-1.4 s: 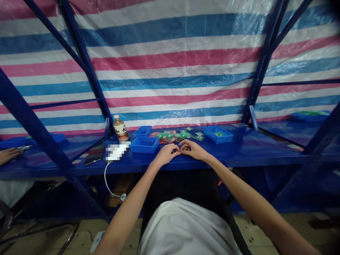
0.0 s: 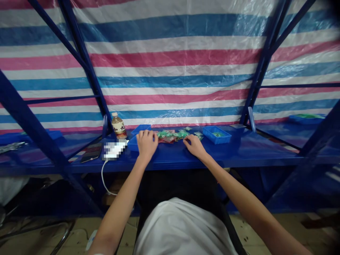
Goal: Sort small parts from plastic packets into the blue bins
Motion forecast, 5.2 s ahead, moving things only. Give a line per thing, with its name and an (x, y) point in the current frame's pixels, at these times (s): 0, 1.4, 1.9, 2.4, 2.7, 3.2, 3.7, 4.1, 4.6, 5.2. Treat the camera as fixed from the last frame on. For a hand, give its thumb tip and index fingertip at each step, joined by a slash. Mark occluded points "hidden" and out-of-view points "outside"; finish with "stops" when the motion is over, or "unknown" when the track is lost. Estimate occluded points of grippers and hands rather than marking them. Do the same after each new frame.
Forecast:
green plastic packet: hidden (182, 149) (180, 150) (181, 147) (179, 146) (178, 147) (178, 151) (206, 129) (209, 131) (213, 133)
left hand: (156, 135)/(155, 135) (182, 151)/(181, 145) (180, 150)/(176, 150) (178, 147)/(177, 145) (175, 147)/(178, 146) (179, 152)/(177, 141) (180, 153)/(177, 152) (178, 149)/(178, 150) (178, 149)/(178, 153) (176, 147)/(177, 149)
right hand: (184, 141)/(183, 142) (185, 145)/(185, 148) (183, 151)/(188, 153) (186, 148)/(185, 147) (187, 148)/(183, 146) (186, 149)/(182, 144) (183, 152)/(181, 151) (209, 130)/(207, 127) (214, 134)/(214, 133) (200, 136)/(202, 129)

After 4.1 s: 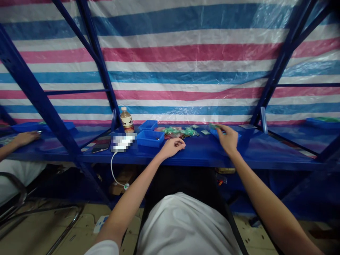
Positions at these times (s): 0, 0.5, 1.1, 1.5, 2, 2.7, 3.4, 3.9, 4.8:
green plastic packet: (215, 127) (219, 130) (223, 132) (226, 134) stops
pink plastic packet: hidden hidden (175, 136) (175, 136) (174, 137) (178, 133) (192, 134) (188, 140) (189, 148)
left hand: (186, 146)/(185, 147) (185, 146)/(185, 149) (184, 144)/(184, 146) (186, 147)/(186, 138) (184, 146)/(180, 141) (181, 141)/(180, 127) (183, 145)/(196, 138) (185, 140)/(183, 144) (187, 146)/(187, 146)
right hand: (218, 129)/(215, 125) (223, 133)/(223, 132) (208, 134)/(210, 128) (194, 147)/(191, 141) (195, 147)/(192, 142) (195, 145)/(193, 136) (197, 138)/(195, 139) (194, 141)/(192, 144) (193, 145)/(192, 145)

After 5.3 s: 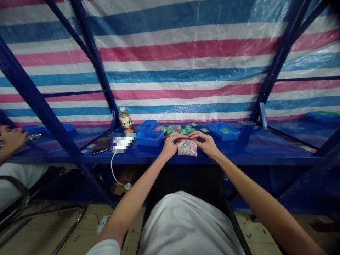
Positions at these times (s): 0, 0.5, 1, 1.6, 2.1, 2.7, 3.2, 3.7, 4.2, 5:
pink plastic packet: (188, 147) (186, 141) (186, 141) (145, 114) hidden hidden hidden hidden hidden hidden
left hand: (184, 142)/(188, 138) (186, 140)/(182, 147) (188, 142)/(186, 140) (144, 119)/(142, 115) (149, 125)/(147, 126) (154, 124)/(150, 126) (151, 125)/(150, 124) unknown
right hand: (192, 141)/(190, 139) (189, 143)/(189, 149) (190, 145)/(188, 144) (191, 141)/(189, 141) (190, 141)/(188, 144) stops

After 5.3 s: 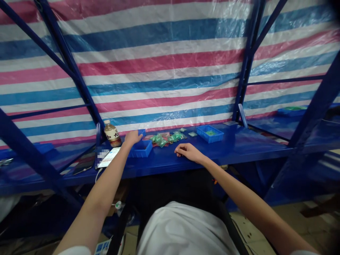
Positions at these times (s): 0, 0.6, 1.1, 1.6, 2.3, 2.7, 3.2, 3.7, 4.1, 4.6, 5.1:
blue plastic bin: (138, 135) (143, 118) (194, 136) (201, 132) (202, 134) (203, 134) (203, 134) (209, 135) (212, 135) (211, 135) (216, 133)
blue plastic bin with green packets: (210, 133) (211, 132) (217, 131) (219, 131) (221, 132) (222, 130) (226, 125) (227, 124) (226, 126) (222, 126) (228, 124)
left hand: (144, 135)/(140, 135) (147, 125)/(146, 124) (201, 139)/(201, 140) (215, 140)/(212, 135) (192, 137)/(192, 135) (192, 137)/(189, 133) (188, 134)/(192, 132) (195, 136)/(199, 133) (196, 136)/(204, 130) (200, 139)/(207, 126) (204, 139)/(212, 127)
right hand: (176, 149)/(176, 153) (197, 137)/(197, 135) (213, 141)/(213, 136) (217, 139)/(214, 134) (209, 140)/(207, 137) (218, 140)/(211, 130) (220, 132)/(216, 122) (221, 130)/(217, 122) (220, 131)/(216, 130) (219, 132)/(213, 129) (223, 129)/(217, 128)

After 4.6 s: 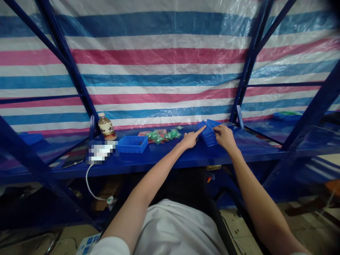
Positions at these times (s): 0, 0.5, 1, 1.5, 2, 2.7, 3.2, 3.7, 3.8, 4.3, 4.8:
blue plastic bin: (208, 135) (213, 133) (214, 133) (188, 134) stops
blue plastic bin with green packets: (220, 127) (226, 125) (224, 126) (215, 127) (200, 125) (194, 126) (191, 124) (210, 126) (209, 129) stops
left hand: (197, 138)/(205, 126) (201, 138)/(209, 127) (196, 139)/(204, 130) (186, 140)/(192, 136) (177, 141)/(181, 141) (175, 144)/(178, 142) (172, 145)/(175, 143) (172, 145)/(175, 144) (172, 146)/(175, 144) (172, 146)/(175, 146) (171, 145)/(172, 144)
right hand: (216, 132)/(210, 129) (221, 130)/(215, 128) (216, 132)/(211, 132) (207, 136)/(207, 134) (198, 137)/(197, 136) (192, 137)/(191, 138) (188, 135)/(188, 134) (204, 130)/(202, 127) (203, 131)/(201, 128) (198, 136)/(197, 130) (200, 135)/(200, 133)

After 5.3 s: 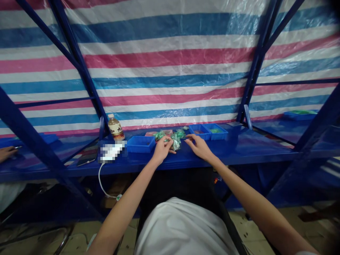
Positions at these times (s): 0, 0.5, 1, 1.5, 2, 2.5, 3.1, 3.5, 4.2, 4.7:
green plastic packet: (175, 144) (176, 150) (177, 149) (183, 141) (217, 131) (214, 132) stops
left hand: (174, 141)/(172, 141) (178, 149)/(176, 149) (175, 150)/(175, 149) (175, 150)/(179, 147) (176, 149)/(179, 150) (176, 150)/(180, 150) (176, 150)/(180, 150) (176, 150)/(180, 150) (178, 151)/(178, 148) (180, 152)/(180, 151)
right hand: (187, 141)/(186, 138) (179, 152)/(181, 152) (182, 149)/(180, 149) (189, 140)/(188, 136) (225, 131)/(223, 128) (220, 135)/(217, 131) (214, 134)/(212, 127) (184, 144)/(182, 140) (181, 148)/(178, 146) (179, 150)/(179, 148)

